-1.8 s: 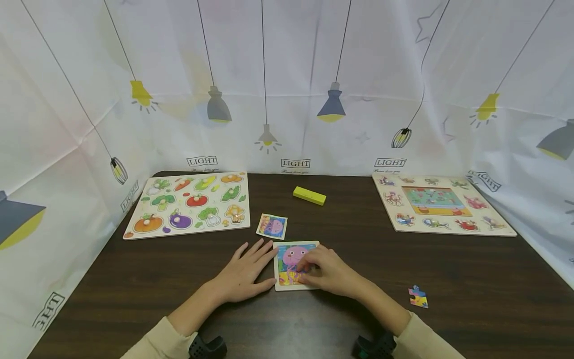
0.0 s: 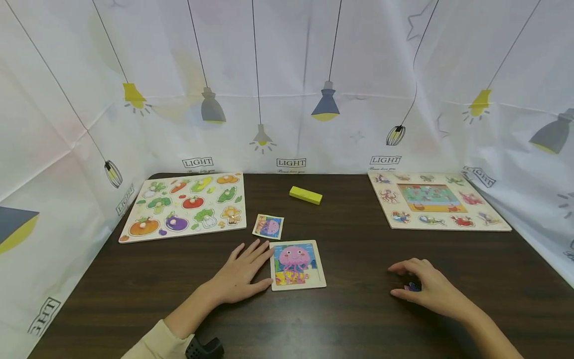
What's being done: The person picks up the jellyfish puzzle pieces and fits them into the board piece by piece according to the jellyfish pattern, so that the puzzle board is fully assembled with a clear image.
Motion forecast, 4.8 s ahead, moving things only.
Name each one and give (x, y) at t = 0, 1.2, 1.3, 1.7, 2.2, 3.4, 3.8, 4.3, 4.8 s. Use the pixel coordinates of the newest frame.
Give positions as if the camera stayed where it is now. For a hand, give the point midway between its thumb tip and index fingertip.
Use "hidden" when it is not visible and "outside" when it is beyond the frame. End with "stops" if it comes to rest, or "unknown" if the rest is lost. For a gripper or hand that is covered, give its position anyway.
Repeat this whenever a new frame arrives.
blue, pink and yellow jellyfish puzzle piece: (413, 288) (416, 290) (416, 285) (403, 276) (379, 268) (323, 265) (312, 269) (311, 274) (310, 273)
right hand: (396, 278) (414, 287) (413, 280) (403, 268) (381, 262) (332, 256) (320, 261) (318, 264) (316, 266)

